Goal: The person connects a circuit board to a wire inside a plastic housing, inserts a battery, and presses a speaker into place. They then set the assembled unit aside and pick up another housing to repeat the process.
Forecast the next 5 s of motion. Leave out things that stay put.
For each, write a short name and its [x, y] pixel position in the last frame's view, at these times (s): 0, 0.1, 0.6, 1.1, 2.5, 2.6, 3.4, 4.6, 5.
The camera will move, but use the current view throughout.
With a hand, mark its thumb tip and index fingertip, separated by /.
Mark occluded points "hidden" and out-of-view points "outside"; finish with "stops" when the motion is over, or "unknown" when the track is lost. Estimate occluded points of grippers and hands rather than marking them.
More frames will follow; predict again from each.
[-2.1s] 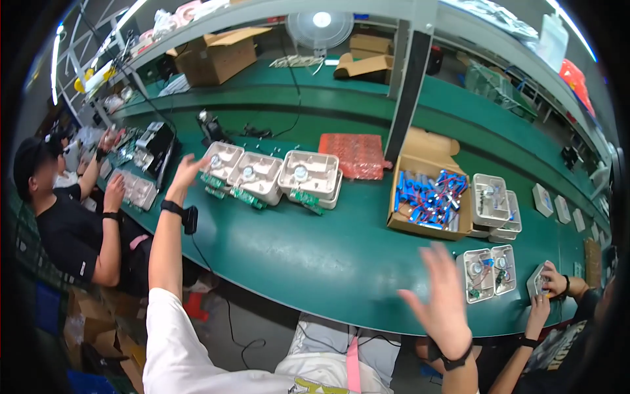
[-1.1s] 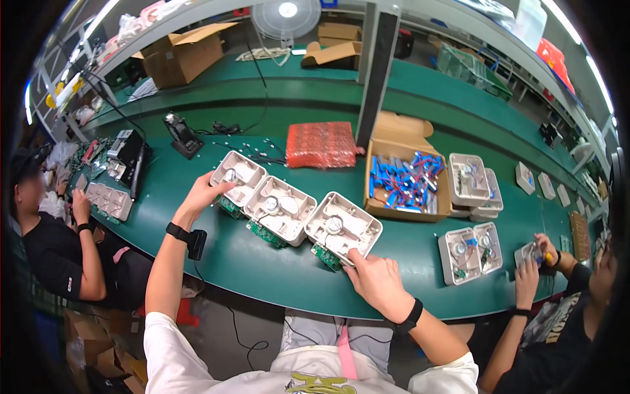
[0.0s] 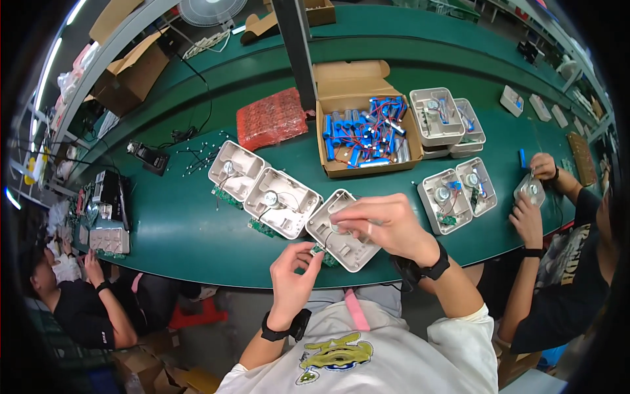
blue battery with wire: hidden hidden hidden hidden [376, 164] [376, 164] [362, 228] hidden hidden
left hand: [318, 258]/[313, 248] [317, 254]/[312, 245] [313, 251]/[309, 242] [324, 251]/[318, 238] [318, 253]/[316, 238] [318, 253]/[316, 238] [322, 254]/[319, 238] [328, 254]/[323, 240] [327, 253]/[322, 242]
right hand: [348, 226]/[337, 215] [352, 217]/[348, 208] [365, 211]/[361, 206] [337, 240]/[339, 238] [386, 148]/[387, 142] [385, 146]/[387, 140] [391, 196]/[383, 184] [339, 250]/[340, 243] [339, 249]/[340, 246]

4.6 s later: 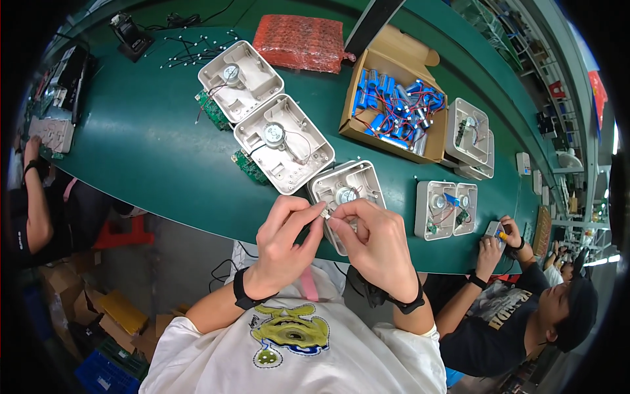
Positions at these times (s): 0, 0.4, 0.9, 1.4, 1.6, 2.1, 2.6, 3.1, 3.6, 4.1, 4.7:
white plastic housing with speaker: [346, 197] [346, 197] [346, 197] [346, 197] [350, 206] [344, 203] [359, 206] [420, 209] [446, 205] stops
white plastic housing with speaker: hidden hidden hidden hidden hidden hidden hidden [332, 206] [345, 209] [365, 226] [370, 220]
blue battery with wire: hidden hidden [364, 226] [367, 222] [362, 221] [355, 186] [367, 204] [420, 209] [441, 203] stops
green circuit board: [325, 213] [323, 215] [316, 205] [332, 230] [329, 229] [344, 233] [379, 234] [407, 233] [419, 230] [431, 227] [431, 227]
green circuit board: hidden hidden hidden hidden hidden hidden hidden [306, 229] [311, 230] [320, 219] [318, 213]
left hand: [316, 220]/[321, 203] [317, 219]/[321, 206] [312, 208]/[319, 193] [325, 216]/[324, 209] [322, 214]/[318, 208] [336, 238]/[332, 238] [316, 254]/[340, 233] [300, 242]/[305, 214] [320, 240]/[318, 212] [327, 232]/[333, 204] [319, 224]/[322, 206]
right hand: [335, 222]/[339, 214] [335, 220]/[337, 216] [345, 228]/[359, 201] [343, 255]/[373, 209] [358, 234]/[363, 206] [351, 203]/[361, 180] [332, 254]/[369, 202] [383, 233]/[429, 214] [405, 226]/[431, 210] [409, 202]/[409, 194] [390, 217]/[389, 214]

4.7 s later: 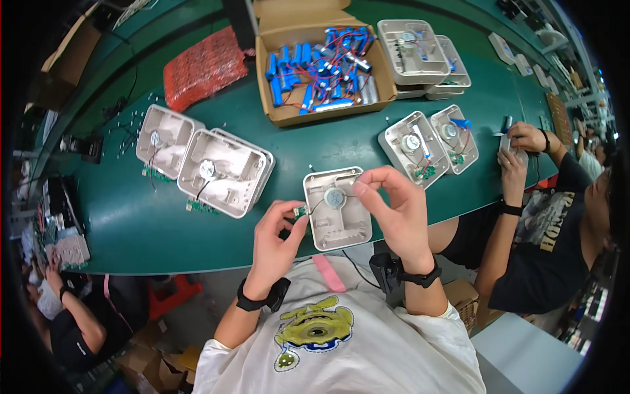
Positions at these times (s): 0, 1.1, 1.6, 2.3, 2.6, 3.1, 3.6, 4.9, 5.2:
blue battery with wire: hidden [306, 100] [306, 100] [307, 99] [311, 96] [331, 109] [363, 190] [375, 187] hidden
green circuit board: [299, 212] [309, 215] [310, 215] [306, 211] [301, 211] [301, 209] [302, 207] [313, 204] [315, 205]
left hand: [305, 221]/[301, 203] [310, 222]/[308, 207] [309, 223]/[310, 208] [310, 218]/[304, 203] [308, 217]/[302, 203] [307, 213]/[301, 201] [307, 212]/[305, 201] [311, 209]/[312, 196] [312, 210]/[311, 197]
right hand: [358, 189]/[357, 186] [322, 215]/[323, 214] [324, 213]/[323, 212] [321, 107]/[329, 105] [314, 102]/[323, 101] [351, 106]/[352, 110] [376, 179]/[376, 184] [353, 178]/[351, 181] [329, 213]/[337, 213]

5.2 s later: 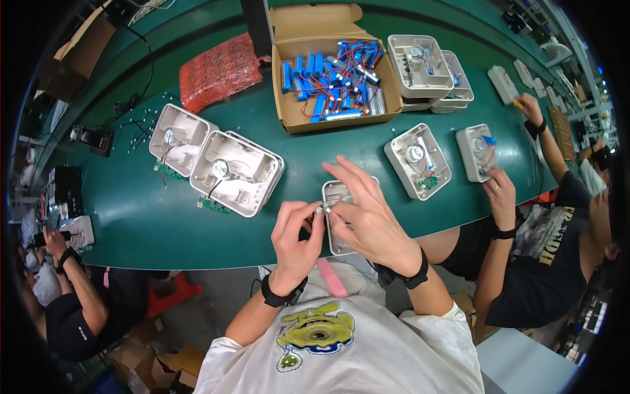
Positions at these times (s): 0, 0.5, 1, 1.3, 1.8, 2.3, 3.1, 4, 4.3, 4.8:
white plastic housing with speaker: [345, 212] [345, 212] [345, 212] [345, 212] [353, 204] [378, 184] [428, 160] stops
white plastic housing with speaker: [236, 173] [236, 173] [236, 173] [236, 173] [236, 173] [236, 173] [242, 173] [322, 204] stops
blue battery with wire: hidden hidden hidden [361, 193] [361, 190] [385, 167] [435, 138] stops
green circuit board: [321, 210] [324, 212] [322, 211] [321, 214] [351, 233] [375, 212] [433, 186] hidden hidden hidden
green circuit board: [214, 206] [214, 206] [214, 206] [214, 206] [214, 206] [214, 206] [219, 203] [280, 207] [286, 210] [286, 212]
left hand: [318, 215]/[318, 202] [321, 218]/[321, 205] [321, 216]/[321, 204] [324, 219]/[320, 208] [346, 237]/[344, 230] [317, 242]/[321, 235] [226, 187]/[217, 177] [293, 208]/[277, 181] [282, 215]/[275, 198] [281, 210]/[278, 197]
right hand: [335, 217]/[343, 218] [336, 222]/[347, 229] [333, 220]/[339, 219] [339, 257]/[365, 201] [347, 240]/[378, 192] [369, 220]/[391, 177] [349, 208]/[360, 166] [344, 219]/[332, 204] [347, 202]/[337, 187] [346, 185]/[337, 180]

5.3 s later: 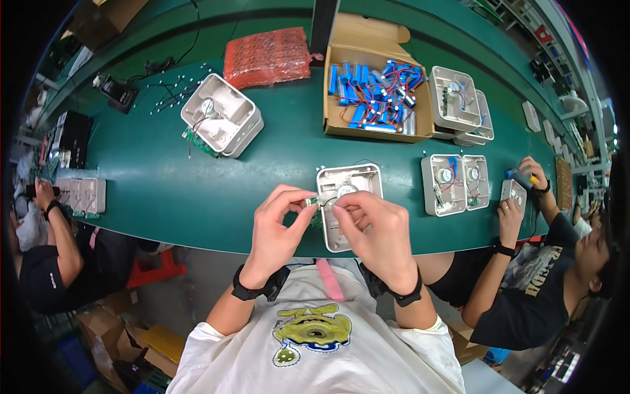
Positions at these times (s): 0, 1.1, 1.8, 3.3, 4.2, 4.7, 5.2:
blue battery with wire: hidden hidden hidden hidden [365, 191] [364, 207] [360, 208]
right hand: [339, 208]/[341, 203] [332, 208]/[334, 207] [419, 119]/[415, 107] [341, 209]/[340, 206] [329, 215]/[333, 215] [381, 220]/[379, 197] [365, 220]/[357, 183]

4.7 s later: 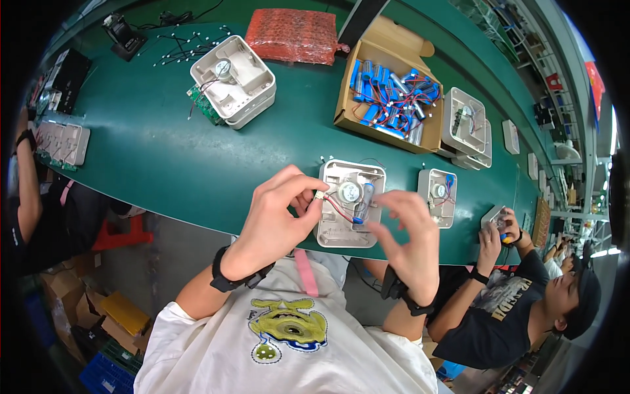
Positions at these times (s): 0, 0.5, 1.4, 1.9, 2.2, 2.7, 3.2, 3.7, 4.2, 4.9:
white plastic housing with speaker: [350, 204] [354, 202] [341, 197] [340, 196] [340, 195] [365, 195] [407, 198] [433, 189] stops
white plastic housing with speaker: hidden hidden hidden hidden hidden [348, 209] [350, 194] [357, 205] [358, 219] [358, 219]
blue battery with wire: [363, 204] [360, 205] [353, 177] [362, 185] [361, 188] [390, 190] [425, 191] [440, 185] stops
green circuit board: [321, 196] [319, 195] [346, 229] [343, 231] [342, 231] [368, 230] [404, 222] [431, 212] stops
left hand: [315, 202]/[325, 187] [317, 201]/[319, 193] [320, 242]/[327, 215] [316, 250]/[331, 227] [309, 247]/[328, 228] [294, 222]/[297, 193] [314, 198]/[310, 163] [319, 201]/[322, 168] [319, 211]/[327, 178] [317, 212]/[319, 191]
right hand: [377, 221]/[381, 197] [360, 218]/[363, 179] [358, 191]/[366, 181] [316, 248]/[349, 196] [321, 243]/[351, 198] [341, 235]/[384, 198] [383, 222]/[417, 202] [408, 214]/[434, 203] [395, 190]/[397, 177] [377, 212]/[377, 211]

